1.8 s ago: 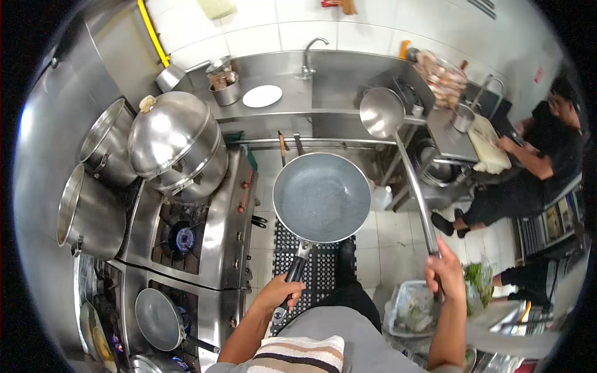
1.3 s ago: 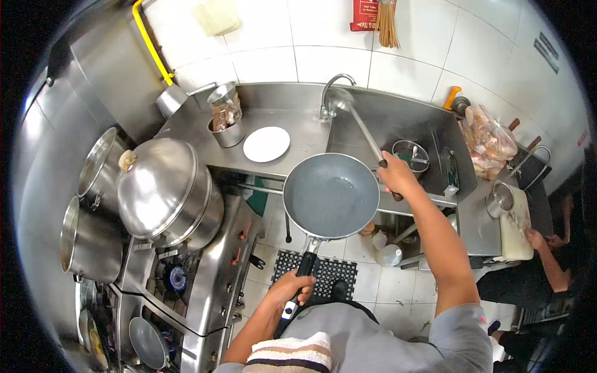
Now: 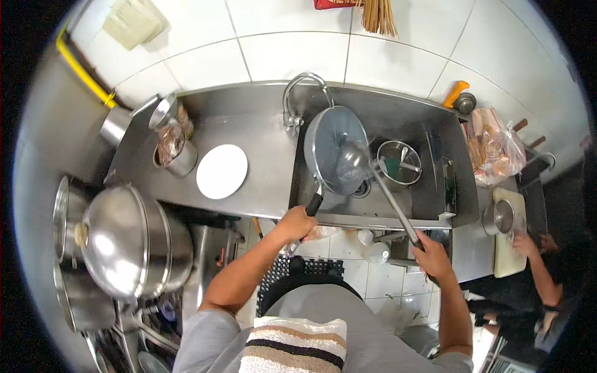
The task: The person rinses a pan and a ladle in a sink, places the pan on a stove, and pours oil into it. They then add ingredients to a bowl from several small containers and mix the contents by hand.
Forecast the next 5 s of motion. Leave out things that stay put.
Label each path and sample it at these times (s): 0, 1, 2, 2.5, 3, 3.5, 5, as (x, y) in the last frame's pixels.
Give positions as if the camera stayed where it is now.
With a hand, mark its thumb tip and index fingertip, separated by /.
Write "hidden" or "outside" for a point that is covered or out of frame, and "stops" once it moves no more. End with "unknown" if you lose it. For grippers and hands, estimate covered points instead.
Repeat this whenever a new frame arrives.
gray frying pan with black handle: (334, 149) (213, 296) (162, 351) outside outside outside (151, 314)
gray frying pan with black handle: (152, 364) (152, 364) (152, 364) (152, 364) (152, 364) outside (176, 320)
long steel ladle: (382, 189) (316, 202) (181, 309) (176, 363) outside outside (155, 338)
left hand: (316, 218)/(311, 222) outside outside outside outside outside (191, 346)/(195, 346)
right hand: (414, 248)/(417, 229) (381, 237)/(374, 219) (284, 362)/(276, 337) outside/(215, 372) outside outside (189, 358)/(185, 350)

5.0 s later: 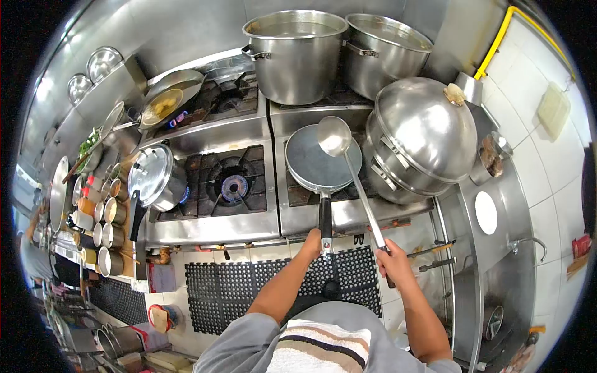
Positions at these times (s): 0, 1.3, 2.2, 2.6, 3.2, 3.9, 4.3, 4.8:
gray frying pan with black handle: (319, 188) hidden hidden hidden hidden hidden hidden (299, 177)
long steel ladle: (359, 189) (345, 185) stops
small dark nonstick frying pan: hidden hidden hidden (336, 239) (234, 318) (166, 327) (166, 308) (178, 275)
left hand: (326, 225)/(330, 231) (285, 361)/(280, 360) (301, 357)/(296, 357) (300, 359)/(293, 356) (268, 342)/(273, 339) (204, 356)/(207, 358) (204, 339)/(208, 343) (199, 318)/(202, 323)
right hand: (377, 249)/(376, 239) (307, 270)/(309, 270) (317, 224)/(320, 224) (328, 256)/(331, 259) (268, 344)/(270, 339) (236, 319)/(238, 313) (222, 303)/(223, 297) (236, 291)/(239, 286)

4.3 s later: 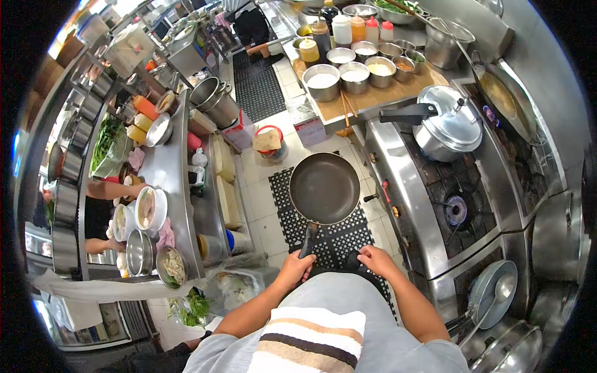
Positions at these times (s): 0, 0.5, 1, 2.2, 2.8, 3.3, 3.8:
long steel ladle: (481, 319) (481, 319) (481, 319) (487, 320) (424, 250) (347, 186) (492, 114)
small dark nonstick frying pan: (325, 188) (376, 197) (453, 209) (470, 209) stops
left hand: (315, 255)/(310, 259) (339, 243)/(333, 246) (417, 232)/(410, 232) (440, 223)/(434, 229) (334, 238)/(332, 236) (295, 228)/(292, 230) (283, 223)/(282, 229)
right hand: (359, 255)/(363, 251) (375, 265)/(379, 263) (370, 293)/(374, 295) (459, 350)/(461, 345) (427, 340)/(442, 324) (372, 265)/(378, 244) (466, 178)/(474, 164)

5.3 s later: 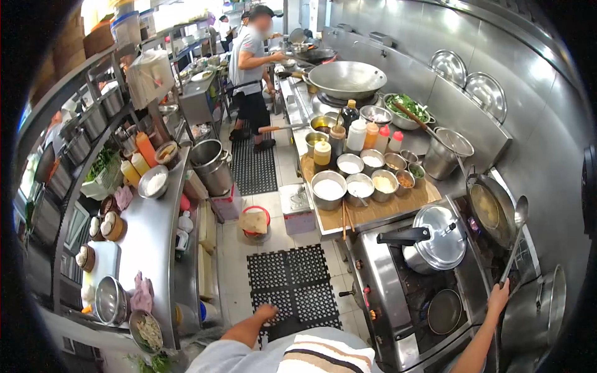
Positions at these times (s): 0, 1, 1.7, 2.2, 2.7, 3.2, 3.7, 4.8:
long steel ladle: (512, 255) (501, 287) (480, 356) outside outside outside outside outside
small steel pot of oil: (316, 142) (321, 136) (323, 202) (422, 296) (446, 309) (446, 308) stops
left hand: (278, 308)/(274, 313) (311, 141)/(313, 145) (289, 188)/(289, 192) (399, 277)/(394, 280) (439, 294)/(435, 295) (442, 293)/(439, 295) (445, 290)/(442, 292) (447, 290)/(444, 294)
right hand: (500, 282)/(510, 274) (480, 329)/(481, 318) outside outside unknown

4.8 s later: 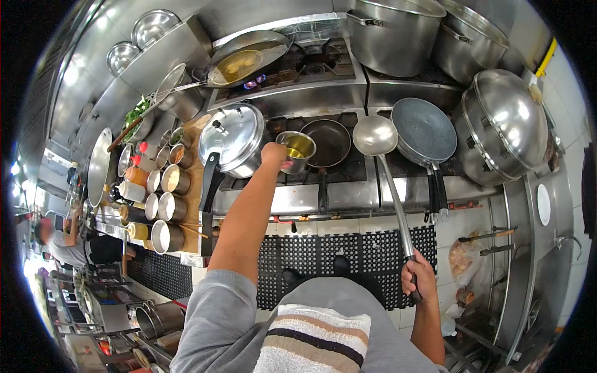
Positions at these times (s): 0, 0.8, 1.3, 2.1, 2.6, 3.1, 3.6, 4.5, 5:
long steel ladle: (393, 193) (389, 196) (390, 182) (344, 170) (333, 183) (333, 194) (381, 162) stops
small steel pot of oil: (295, 151) (295, 150) (287, 141) (106, 263) (133, 238) stops
left hand: (282, 146)/(287, 149) (280, 145)/(286, 150) (271, 150)/(274, 151) (108, 270)/(111, 266) (137, 248)/(141, 246) (139, 251)/(146, 251) (245, 324)/(242, 320) (267, 345)/(267, 344) (270, 352)/(269, 352)
right hand: (411, 261)/(407, 244) (406, 264)/(402, 249) (409, 247)/(403, 236) (363, 223)/(359, 244) (332, 245)/(330, 230) (332, 254)/(331, 242) (387, 214)/(395, 193) (318, 185)/(317, 190) (326, 189)/(330, 192)

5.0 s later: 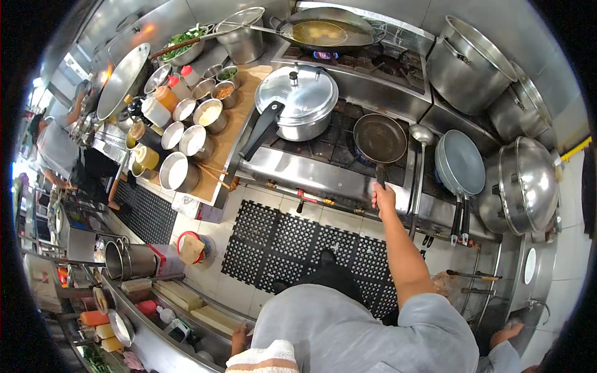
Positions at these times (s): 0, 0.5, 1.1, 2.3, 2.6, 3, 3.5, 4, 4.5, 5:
left hand: (249, 329)/(247, 328) (240, 316)/(242, 317) (242, 323)/(244, 325) (216, 354)/(211, 352) stops
right hand: (375, 180)/(375, 184) (379, 178)/(379, 183) (371, 174)/(368, 180) (325, 199)/(327, 203) stops

